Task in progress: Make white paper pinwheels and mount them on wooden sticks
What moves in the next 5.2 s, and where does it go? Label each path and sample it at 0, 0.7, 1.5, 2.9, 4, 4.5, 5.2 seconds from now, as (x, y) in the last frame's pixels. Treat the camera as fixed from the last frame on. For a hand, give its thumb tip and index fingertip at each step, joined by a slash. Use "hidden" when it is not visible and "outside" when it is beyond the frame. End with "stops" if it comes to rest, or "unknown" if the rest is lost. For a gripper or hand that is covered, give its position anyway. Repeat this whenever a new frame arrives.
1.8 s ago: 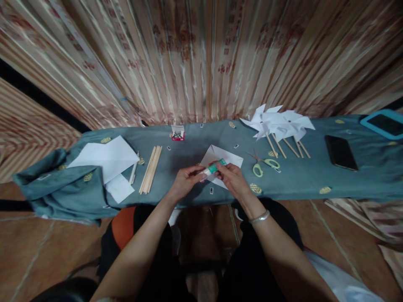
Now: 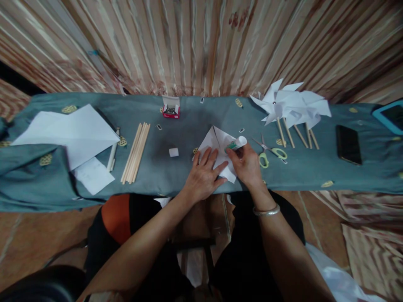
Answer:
green and white glue stick: (235, 145) (230, 142) (226, 147) (233, 145) (246, 137) (243, 139) (217, 152)
white glue stick cap: (174, 152) (174, 152) (174, 152) (174, 152) (174, 152) (173, 152) (193, 155)
left hand: (227, 180)/(228, 163) (227, 180)/(227, 163) (227, 180)/(225, 163) (227, 180)/(227, 163) (228, 181)/(228, 162) (177, 158)/(174, 141) (195, 160)/(196, 149)
right hand: (227, 149)/(231, 146) (222, 147)/(227, 144) (220, 151)/(224, 147) (226, 150)/(229, 146) (241, 135)/(239, 142) (247, 135)/(238, 139) (221, 150)/(219, 149)

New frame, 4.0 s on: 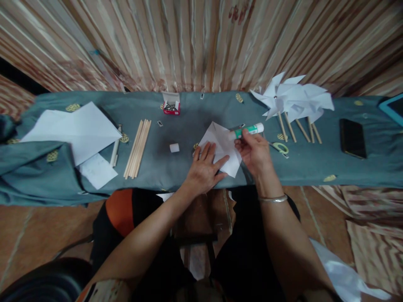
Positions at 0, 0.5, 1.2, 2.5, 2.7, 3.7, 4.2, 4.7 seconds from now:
green and white glue stick: (246, 131) (243, 133) (216, 146) (205, 155) (183, 143) (180, 146) stops
white glue stick cap: (174, 148) (174, 148) (193, 150) (190, 158) (168, 151) stops
left hand: (228, 176)/(229, 158) (178, 153)/(175, 137) (196, 155)/(196, 145) (198, 159)/(200, 150) (178, 151)/(179, 143) (219, 165)/(221, 164) (221, 168)/(222, 161) (221, 164)/(225, 163)
right hand: (241, 129)/(239, 136) (246, 128)/(238, 133) (221, 144)/(219, 144) (207, 151)/(207, 151) (230, 142)/(227, 140) (236, 166)/(225, 160) (225, 159)/(225, 161) (224, 157)/(225, 161)

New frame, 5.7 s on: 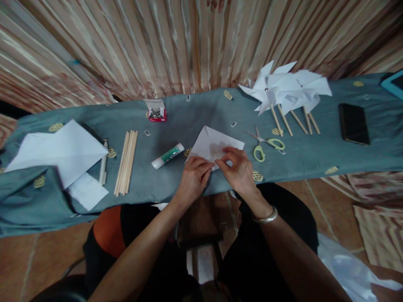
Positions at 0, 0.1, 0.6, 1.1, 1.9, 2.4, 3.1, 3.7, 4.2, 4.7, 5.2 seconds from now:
white paper square with diagonal cuts: (214, 151) (214, 151) (214, 151) (213, 151) (214, 151) (214, 151) (215, 152) (218, 153) (220, 156) (216, 159) (223, 163)
left hand: (212, 169)/(216, 166) (213, 169)/(216, 166) (212, 168)/(216, 165) (212, 168)/(216, 165) (211, 168)/(216, 166) (211, 168)/(216, 166) (212, 168)/(216, 166) (212, 170)/(214, 164) (212, 173)/(214, 160) (199, 166)/(209, 162) (205, 168)/(212, 164)
right hand: (217, 160)/(220, 164) (217, 160)/(220, 164) (218, 159)/(219, 164) (224, 163)/(213, 155) (223, 167)/(212, 156) (222, 167)/(213, 158) (222, 168)/(212, 161) (239, 149)/(238, 139) (238, 148)/(238, 134) (238, 150)/(237, 142) (245, 164)/(242, 157)

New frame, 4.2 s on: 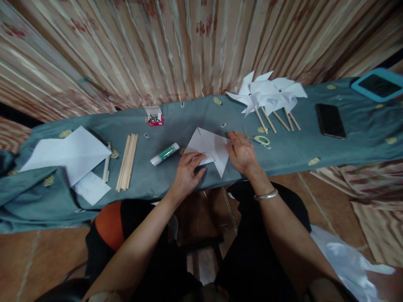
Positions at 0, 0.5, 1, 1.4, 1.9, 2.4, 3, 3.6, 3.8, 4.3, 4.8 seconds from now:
white paper square with diagonal cuts: (210, 150) (206, 153) (212, 156) (211, 156) (210, 156) (210, 155) (210, 154) (209, 153) (211, 155) (214, 158) (214, 157)
left hand: (205, 168)/(206, 157) (193, 163)/(202, 159) (198, 164)/(205, 160) (200, 164)/(207, 161) (201, 164)/(207, 161) (201, 164)/(209, 161) (204, 168)/(210, 163) (210, 170)/(211, 163) (211, 169)/(211, 161) (209, 168)/(212, 163) (209, 167)/(213, 164)
right hand: (228, 145)/(228, 134) (227, 147)/(227, 140) (235, 159)/(232, 154) (234, 156)/(230, 150) (228, 159)/(220, 155) (222, 166)/(208, 157) (216, 162)/(206, 160) (226, 160)/(220, 144) (230, 157)/(228, 145) (238, 164)/(232, 159) (238, 166)/(231, 162)

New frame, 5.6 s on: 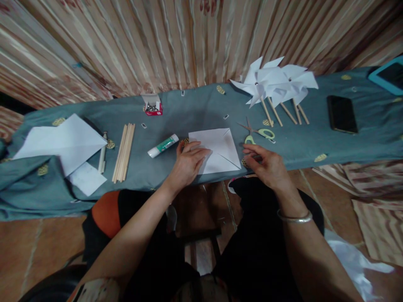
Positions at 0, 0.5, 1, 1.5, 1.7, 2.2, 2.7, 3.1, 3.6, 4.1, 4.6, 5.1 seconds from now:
left hand: (204, 158)/(211, 152) (208, 163)/(213, 153) (208, 164)/(213, 157) (208, 165)/(213, 159) (208, 165)/(213, 159) (209, 166)/(212, 158) (209, 165)/(212, 159) (209, 165)/(212, 158) (208, 165)/(215, 156) (209, 165)/(214, 156) stops
right hand: (247, 157)/(241, 147) (240, 171)/(231, 160) (236, 165)/(230, 160) (223, 156)/(221, 157) (219, 154)/(218, 155) (217, 154)/(217, 155) (218, 154)/(217, 155) (217, 154)/(217, 155) (217, 153)/(217, 156) (216, 153)/(217, 156) (216, 153)/(211, 154) (219, 160)/(208, 153)

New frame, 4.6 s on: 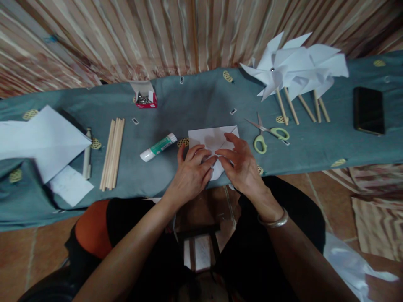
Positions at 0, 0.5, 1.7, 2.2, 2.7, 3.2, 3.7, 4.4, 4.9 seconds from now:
white paper square with diagonal cuts: (214, 149) (214, 149) (211, 150) (211, 149) (214, 144) (216, 144) (218, 144) (214, 166) (213, 161)
left hand: (212, 170)/(219, 160) (211, 170)/(218, 163) (200, 168)/(204, 161) (209, 167)/(213, 163) (216, 173)/(222, 164) (214, 174)/(221, 165) (203, 168)/(212, 167) (213, 196)/(218, 186) (206, 187)/(212, 183)
right hand: (220, 156)/(214, 157) (224, 164)/(211, 156) (224, 162)/(211, 153) (224, 160)/(211, 151) (230, 160)/(214, 147) (235, 150)/(222, 136) (232, 131)/(228, 125) (237, 165)/(235, 164) (246, 174)/(227, 169)

